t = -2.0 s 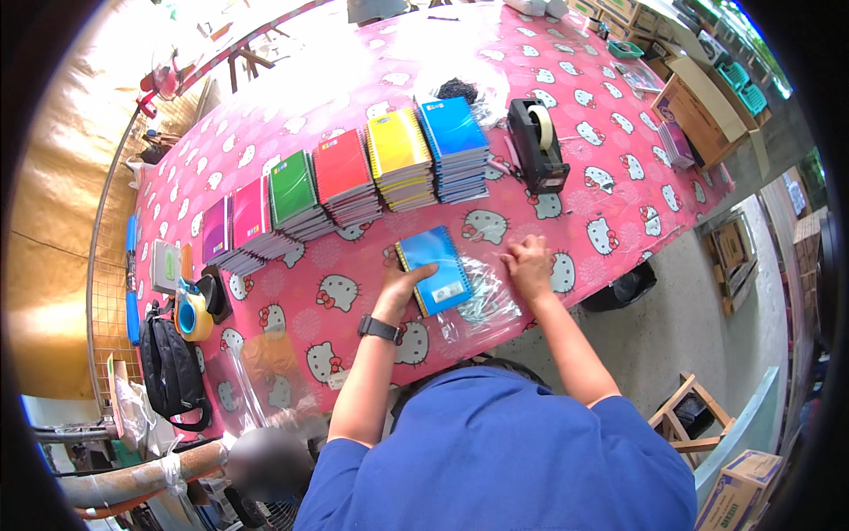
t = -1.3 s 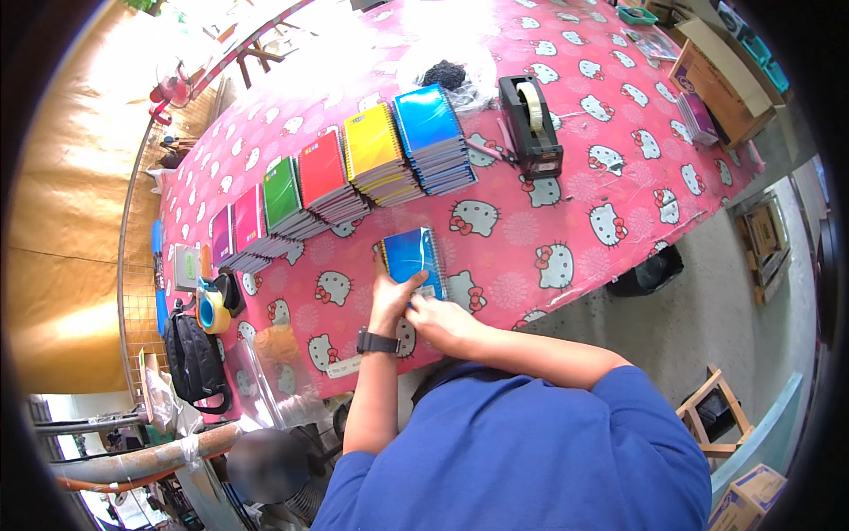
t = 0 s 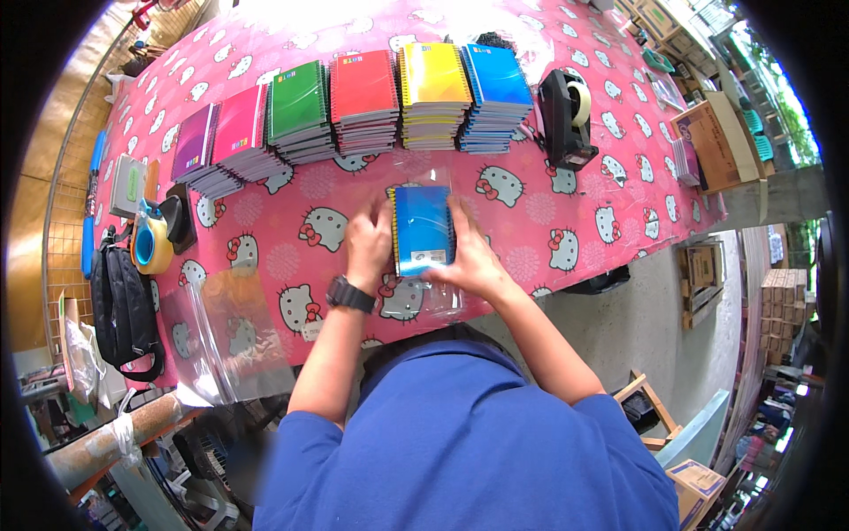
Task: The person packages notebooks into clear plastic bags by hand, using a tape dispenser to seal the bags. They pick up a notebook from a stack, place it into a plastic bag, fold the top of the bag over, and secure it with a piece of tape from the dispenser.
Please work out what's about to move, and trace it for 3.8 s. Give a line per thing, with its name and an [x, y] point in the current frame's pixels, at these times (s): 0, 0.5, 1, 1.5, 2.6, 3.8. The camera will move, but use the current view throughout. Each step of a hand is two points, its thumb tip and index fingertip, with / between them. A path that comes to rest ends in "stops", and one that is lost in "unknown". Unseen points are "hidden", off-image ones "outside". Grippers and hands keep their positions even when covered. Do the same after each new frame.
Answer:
left hand: [392, 197]/[391, 201] [411, 190]/[403, 186] [392, 228]/[391, 208] [403, 234]/[402, 216] [399, 233]/[387, 215] [426, 267]/[432, 246]
right hand: [430, 264]/[444, 206] [429, 272]/[430, 243] [431, 220]/[450, 211] [443, 246]/[453, 212] [433, 255]/[415, 206] [416, 222]/[424, 218]

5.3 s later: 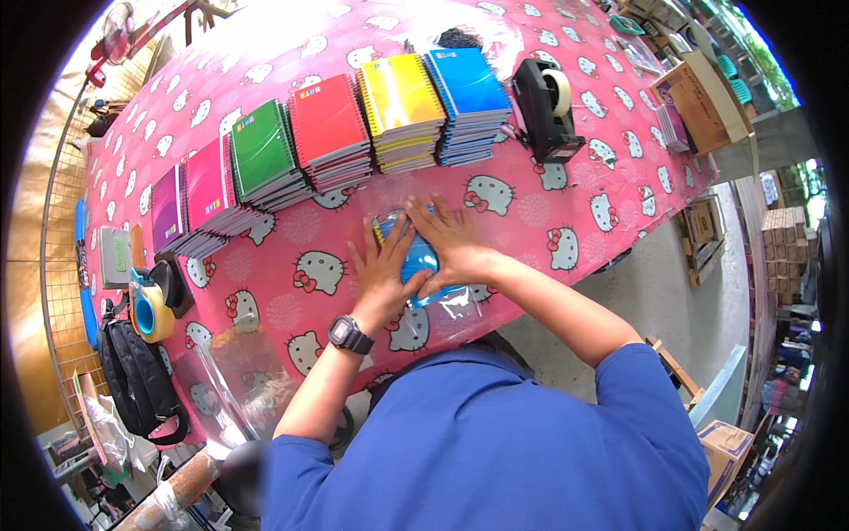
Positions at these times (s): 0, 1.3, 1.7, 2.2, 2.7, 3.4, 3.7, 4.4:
bundle of small spiral notebooks: [419, 258] [422, 254] [426, 254] [458, 230] [460, 225] [454, 230] [456, 225] [451, 234]
clear plastic bag: [423, 262] [425, 261] [431, 262] [458, 220] [460, 216] [452, 221] [454, 218] [448, 224]
left hand: [426, 274]/[411, 225] [429, 274]/[412, 217] [405, 277]/[380, 227] [464, 267]/[432, 211] [473, 257]/[415, 197] [455, 243]/[409, 199] [449, 253]/[398, 202] [435, 302]/[434, 242]
right hand: [423, 297]/[405, 208] [427, 233]/[437, 209] [467, 258]/[472, 220] [481, 262]/[485, 196] [480, 261]/[474, 185] [485, 233]/[471, 188] [490, 233]/[480, 188] [515, 262]/[470, 250]

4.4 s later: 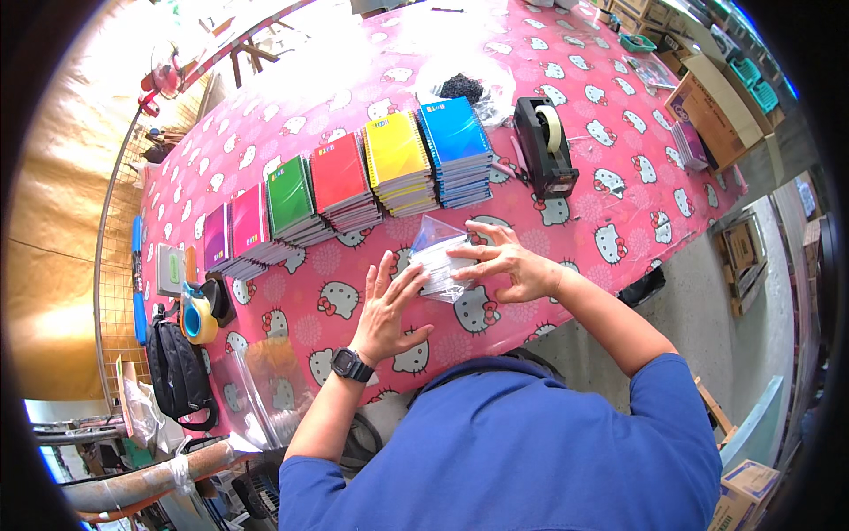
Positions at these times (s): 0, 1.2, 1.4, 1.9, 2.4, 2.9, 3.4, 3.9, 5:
piece of clear tape: hidden [569, 193] [506, 195] [469, 246] hidden hidden hidden hidden hidden
piece of clear tape: hidden hidden hidden hidden hidden hidden hidden [560, 153] [469, 243]
left hand: [431, 328]/[427, 275] [436, 318]/[454, 274] [430, 318]/[448, 273] [427, 323]/[454, 268] [454, 286]/[410, 233] [437, 280]/[432, 266] [454, 291]/[425, 260] [464, 311]/[452, 272] [451, 310]/[446, 250]
right hand: [504, 294]/[457, 282] [561, 196]/[561, 201] [507, 205]/[511, 213] [480, 250]/[498, 222] [455, 241]/[451, 236] [452, 300]/[452, 268] [441, 252]/[450, 248] [559, 160]/[564, 167] [474, 247]/[488, 252]

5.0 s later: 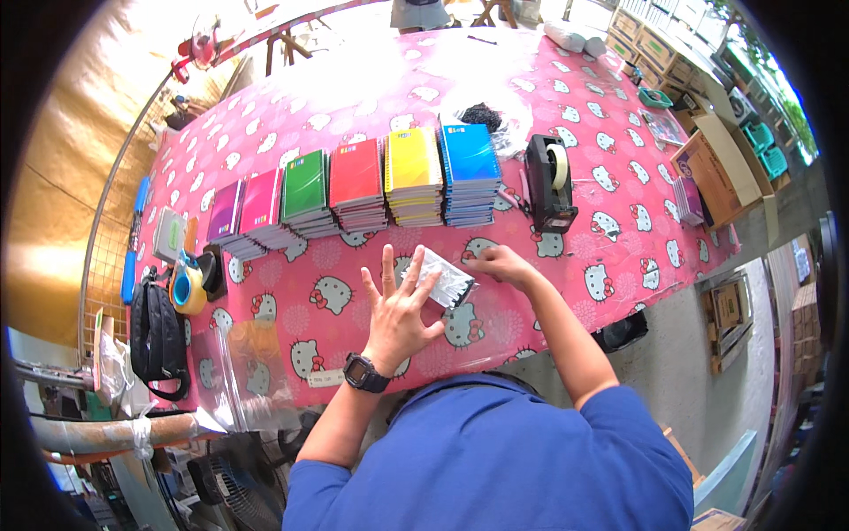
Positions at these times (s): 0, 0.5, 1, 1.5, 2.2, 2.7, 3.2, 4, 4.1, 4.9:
bundle of small spiral notebooks: [442, 279] [444, 282] [471, 272] [467, 280] stops
clear plastic bag: [442, 279] [444, 282] [479, 268] [468, 273] stops
piece of clear tape: hidden hidden hidden hidden hidden hidden hidden [578, 198] [585, 202] [496, 241]
left hand: [438, 321]/[443, 263] [460, 316]/[486, 291] [453, 305]/[413, 225] [433, 282]/[391, 221] [448, 301]/[447, 288] [463, 256]/[464, 245] [421, 332]/[435, 287] [441, 327]/[468, 295] stops
right hand: [468, 267]/[481, 274] [495, 298]/[497, 290] [485, 304]/[483, 259] [512, 265]/[509, 246] [515, 309]/[489, 288] [503, 309]/[476, 292] [498, 314]/[460, 300] [571, 205]/[573, 207] [585, 202]/[589, 204] [500, 240]/[507, 254]

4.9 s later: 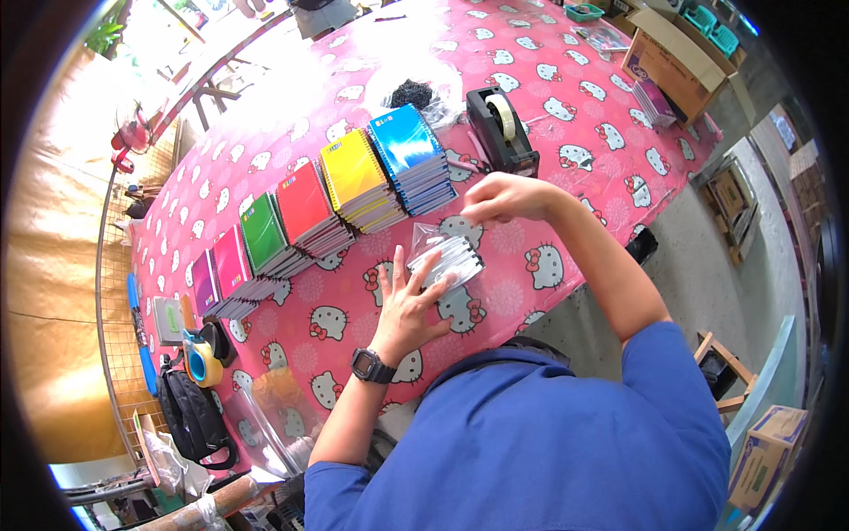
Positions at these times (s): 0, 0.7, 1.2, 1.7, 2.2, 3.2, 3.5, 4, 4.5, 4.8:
bundle of small spiral notebooks: [447, 265] [445, 267] [444, 268] [447, 269] [446, 274] [452, 268] [450, 266] [453, 275] [539, 228] [644, 133]
clear plastic bag: [443, 259] [441, 262] [443, 265] [446, 268] [446, 274] [452, 268] [450, 266] [453, 275] [539, 228] [644, 133]
piece of clear tape: [462, 218] [454, 259] hidden hidden hidden hidden hidden hidden hidden hidden
piece of clear tape: hidden hidden hidden hidden hidden [502, 202] [443, 260] hidden hidden hidden
left hand: [443, 323]/[455, 276] [457, 292]/[456, 279] [422, 281]/[381, 241] [450, 290]/[444, 263] [427, 253]/[390, 225] [479, 306]/[457, 269] [478, 309]/[457, 266] [468, 308]/[467, 257] [540, 223]/[490, 174] [523, 224]/[506, 190]
right hand: [465, 215]/[478, 227] [458, 264]/[460, 254] [442, 259]/[435, 246] [461, 295]/[450, 266] [438, 258]/[445, 249] [505, 194]/[511, 202] [446, 267]/[456, 241] [446, 261]/[457, 255] [544, 259]/[547, 204] [653, 137]/[659, 135]

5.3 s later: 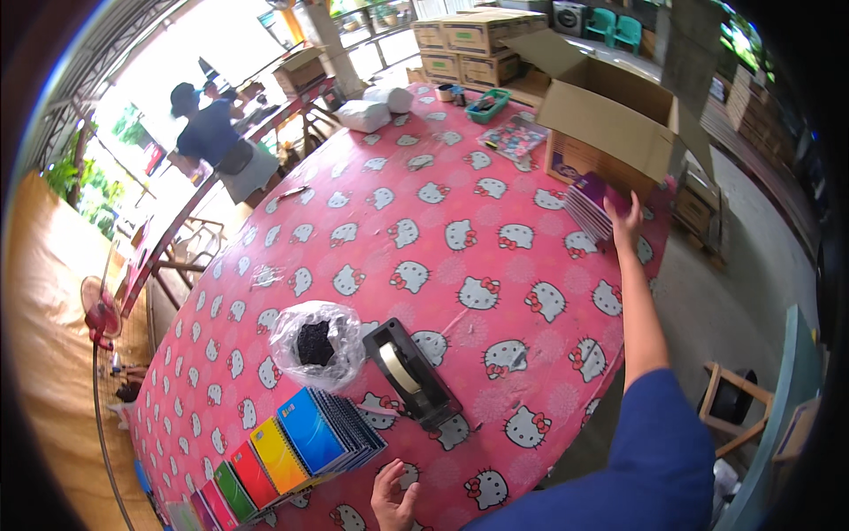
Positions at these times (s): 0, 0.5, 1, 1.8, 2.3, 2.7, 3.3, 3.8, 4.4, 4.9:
bundle of small spiral notebooks: [600, 200] [614, 194] [618, 195] [599, 251] stops
clear plastic bag: [600, 200] [614, 194] [618, 195] [599, 251] stops
purple spiral notebook: [203, 512] [203, 512] [203, 512] [203, 512] [210, 497] [209, 504] outside outside outside outside
pink spiral notebook: [218, 504] [218, 504] [218, 504] [218, 504] [218, 504] [218, 504] [222, 495] outside outside hidden
green spiral notebook: [233, 493] [233, 493] [233, 493] [233, 493] [233, 493] [233, 493] [233, 493] [233, 493] [226, 486] outside
left hand: [422, 483]/[402, 463] [417, 484]/[397, 468] [409, 488]/[392, 472] outside outside outside outside outside/[306, 525] [335, 529]/[326, 518] outside/[330, 516]
right hand: [609, 202]/[632, 190] [612, 205]/[646, 189] [625, 221]/[646, 197] [354, 400]/[344, 394] [225, 504]/[224, 499] [227, 507]/[225, 504] [244, 513]/[238, 506] outside/[271, 521] [245, 492]/[240, 488] [317, 530]/[312, 530]

